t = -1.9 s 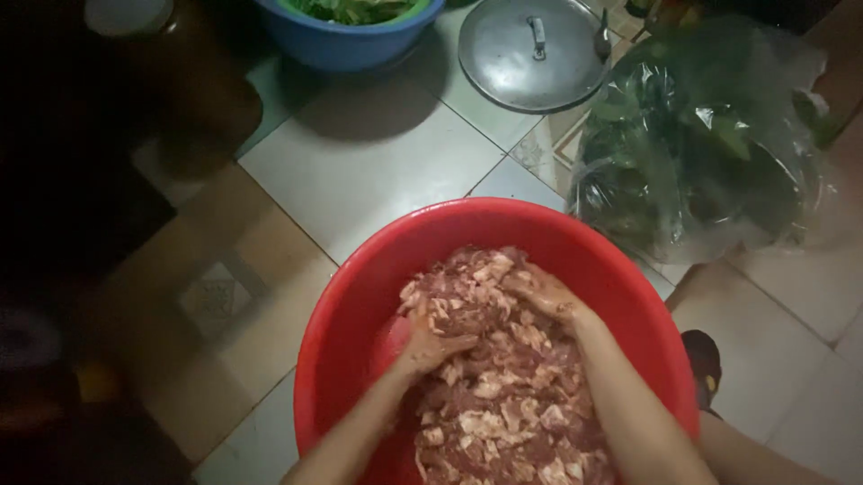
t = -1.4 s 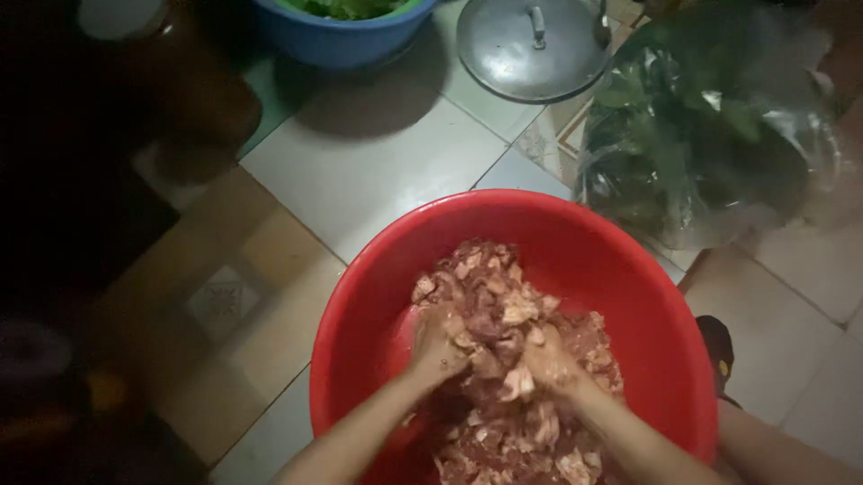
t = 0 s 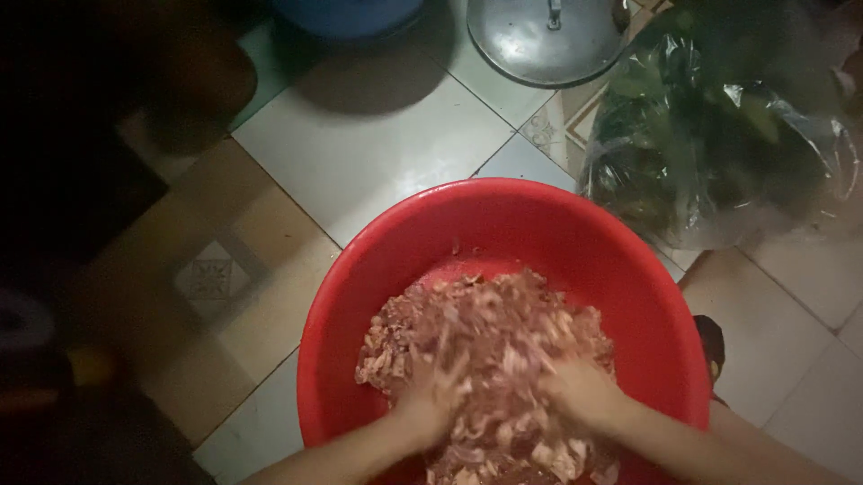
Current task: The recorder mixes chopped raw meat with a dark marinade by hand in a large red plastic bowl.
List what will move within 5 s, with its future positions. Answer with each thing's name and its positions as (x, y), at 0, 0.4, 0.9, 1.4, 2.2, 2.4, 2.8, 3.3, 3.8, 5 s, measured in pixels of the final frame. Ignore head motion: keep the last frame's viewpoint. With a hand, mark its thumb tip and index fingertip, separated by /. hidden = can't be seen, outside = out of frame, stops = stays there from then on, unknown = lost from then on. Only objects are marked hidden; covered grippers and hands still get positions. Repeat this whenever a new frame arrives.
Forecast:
chopped raw marinated meat: (492, 370) (486, 363) (492, 362) (499, 348) (500, 355) (494, 357) (482, 354) (484, 359) (492, 362) (484, 367)
left hand: (465, 361)/(450, 348) (443, 309)/(447, 310) (472, 399)/(469, 379) (421, 369)/(435, 302) (489, 330)/(489, 315) (461, 392)/(488, 371) (458, 309)/(457, 308) (521, 408)/(515, 371) (464, 318)/(432, 273) (457, 346)/(436, 342)
right hand: (558, 396)/(551, 390) (504, 324)/(507, 315) (546, 371)/(539, 367) (509, 400)/(517, 369) (500, 365)/(501, 386) (523, 426)/(506, 406) (508, 333)/(512, 316) (536, 372)/(539, 368) (509, 311)/(512, 265) (502, 316)/(521, 288)

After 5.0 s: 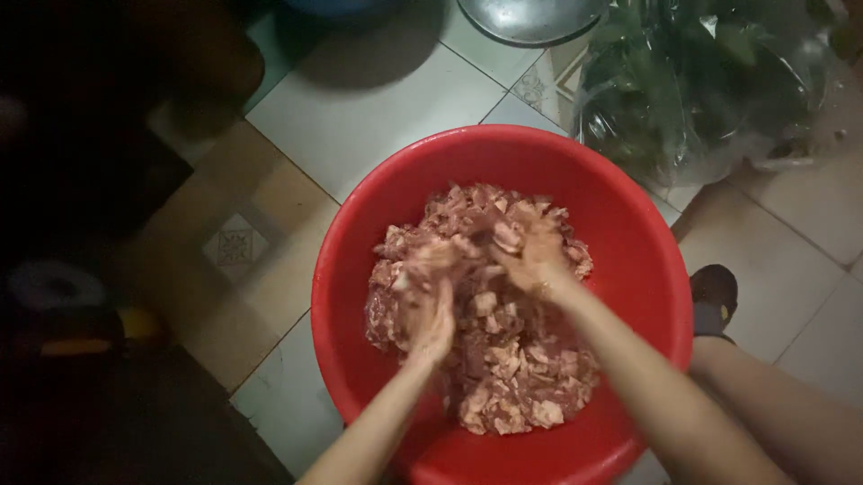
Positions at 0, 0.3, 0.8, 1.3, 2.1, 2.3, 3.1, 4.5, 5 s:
chopped raw marinated meat: (483, 307) (476, 307) (480, 295) (478, 299) (480, 298) (475, 293) (474, 286) (471, 306) (476, 307)
left hand: (455, 286)/(438, 288) (524, 389)/(455, 375) (498, 326)/(493, 342) (500, 377)/(463, 352) (444, 277)/(427, 297) (436, 312)/(378, 305) (454, 298)/(465, 314) (508, 303)/(507, 265) (504, 283)/(495, 275)
right hand: (498, 259)/(516, 233) (507, 358)/(550, 328) (509, 314)/(541, 309) (527, 315)/(540, 305) (497, 243)/(490, 232) (533, 270)/(557, 255) (459, 293)/(457, 294) (541, 305)/(534, 299) (535, 319)/(536, 310)

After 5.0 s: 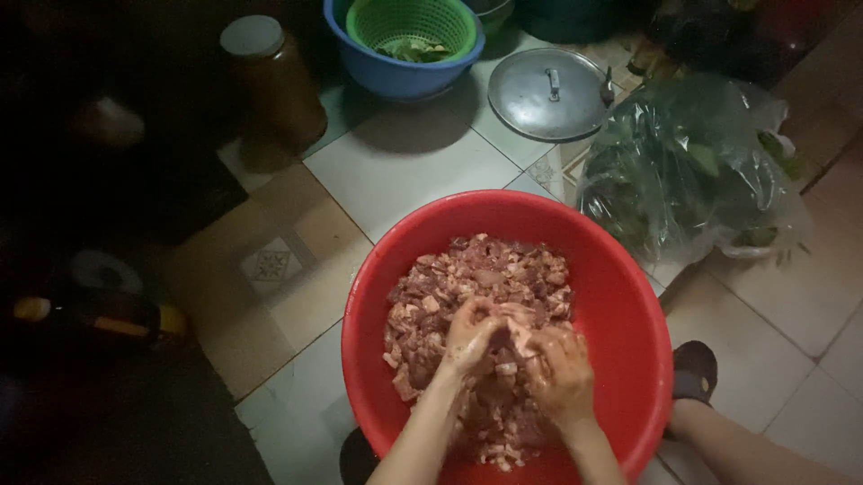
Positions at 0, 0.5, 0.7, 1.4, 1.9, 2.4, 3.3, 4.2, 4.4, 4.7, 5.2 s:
left hand: (508, 319)/(501, 311) (488, 305)/(482, 288) (512, 319)/(509, 300) (500, 320)/(507, 299) (531, 339)/(536, 312) (536, 338)/(532, 330) (533, 330)/(527, 318) (413, 300)/(416, 287) (411, 296)/(415, 283) (414, 294)/(415, 280) (406, 283)/(407, 273)
right hand: (533, 351)/(535, 343) (552, 348)/(552, 327) (541, 349)/(536, 324) (525, 349)/(520, 345) (552, 336)/(544, 329) (549, 343)/(543, 336) (545, 338)/(541, 331) (449, 353)/(440, 331) (498, 398)/(484, 387) (447, 274)/(452, 258) (486, 333)/(482, 319)

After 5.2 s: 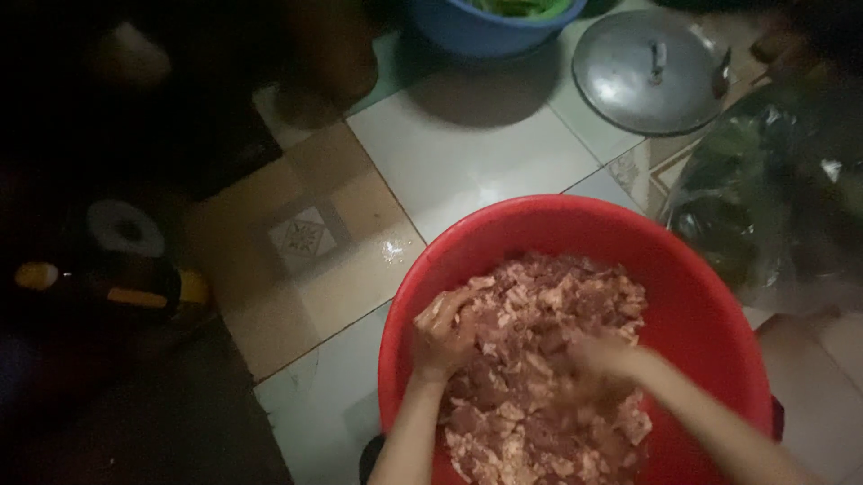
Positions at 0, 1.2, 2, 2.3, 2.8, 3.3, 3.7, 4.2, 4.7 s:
chopped raw marinated meat: (539, 366) (544, 389) (552, 381) (559, 380) (552, 381) (552, 383) (556, 379) (540, 385) (543, 376)
left hand: (466, 305)/(470, 295) (476, 320)/(475, 300) (452, 306)/(460, 295) (471, 315)/(471, 302) (525, 409)/(483, 364) (554, 437)/(538, 387) (521, 356)/(500, 358) (516, 381)/(518, 343) (502, 373)/(489, 348)
right hand: (544, 366)/(538, 344) (544, 359)/(550, 350) (479, 460)/(470, 431) (600, 393)/(589, 381) (602, 380)/(637, 321) (572, 406)/(555, 398) (545, 408)/(548, 374) (573, 359)/(560, 361) (559, 410)/(541, 392)

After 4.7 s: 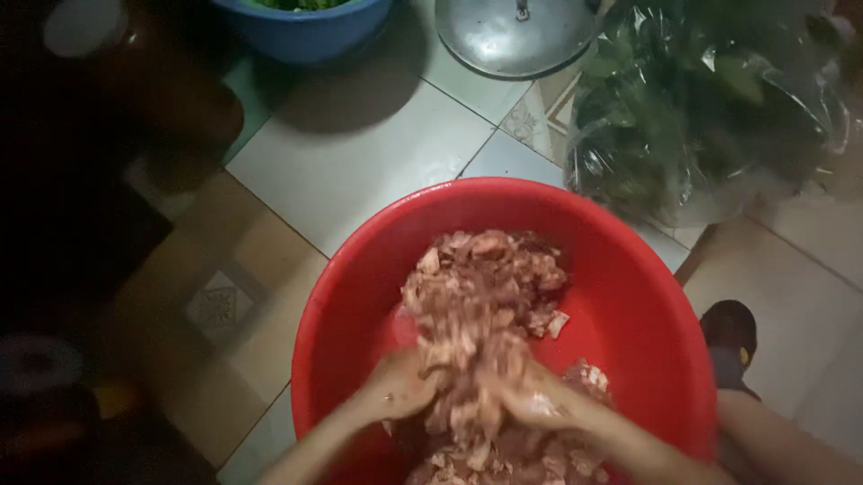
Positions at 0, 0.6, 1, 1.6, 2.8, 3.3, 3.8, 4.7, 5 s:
chopped raw marinated meat: (485, 353) (483, 353) (475, 352) (479, 354) (492, 391) (478, 375) (482, 379) (479, 371) (472, 369)
left hand: (442, 366)/(429, 343) (493, 331)/(482, 305) (424, 393)/(414, 371) (470, 285)/(475, 259) (435, 329)/(408, 293) (478, 430)/(453, 412) (446, 358)/(432, 370) (472, 394)/(467, 391) (418, 365)/(391, 348)
right hand: (504, 383)/(492, 367) (495, 306)/(486, 309) (511, 380)/(519, 356) (473, 272)/(468, 266) (476, 317)/(487, 271) (526, 397)/(520, 393) (490, 290)/(476, 303) (512, 371)/(507, 354) (512, 300)/(539, 276)

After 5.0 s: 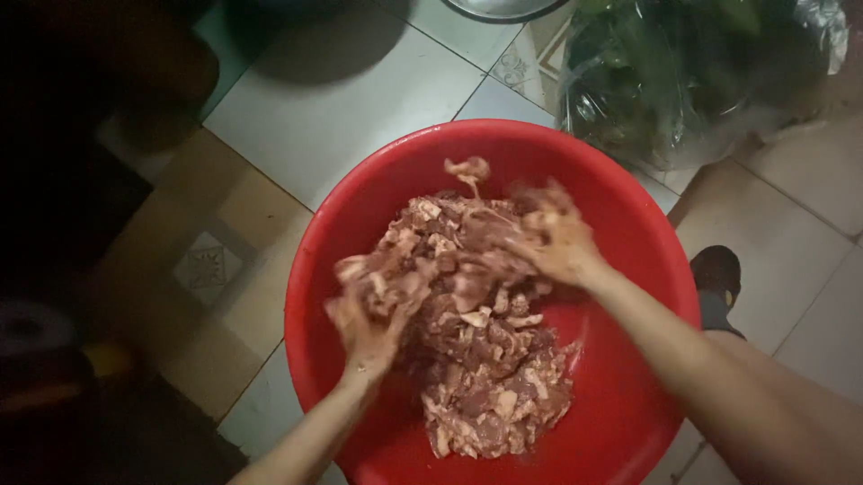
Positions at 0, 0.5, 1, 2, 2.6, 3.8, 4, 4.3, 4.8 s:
chopped raw marinated meat: (469, 313) (472, 315) (466, 309) (470, 305) (466, 318) (473, 308) (483, 303) (468, 295) (472, 289)
left hand: (416, 308)/(389, 293) (508, 413)/(509, 379) (422, 333)/(421, 344) (447, 341)/(447, 350) (530, 421)/(536, 425) (503, 387)/(502, 370) (474, 337)/(475, 337) (420, 307)/(400, 263) (382, 331)/(387, 290)
right hand: (508, 244)/(535, 222) (494, 388)/(490, 372) (498, 308)/(492, 266) (481, 290)/(483, 272) (492, 379)/(512, 384) (493, 385)/(495, 383) (487, 320)/(481, 305) (486, 327)/(478, 259) (519, 408)/(518, 419)

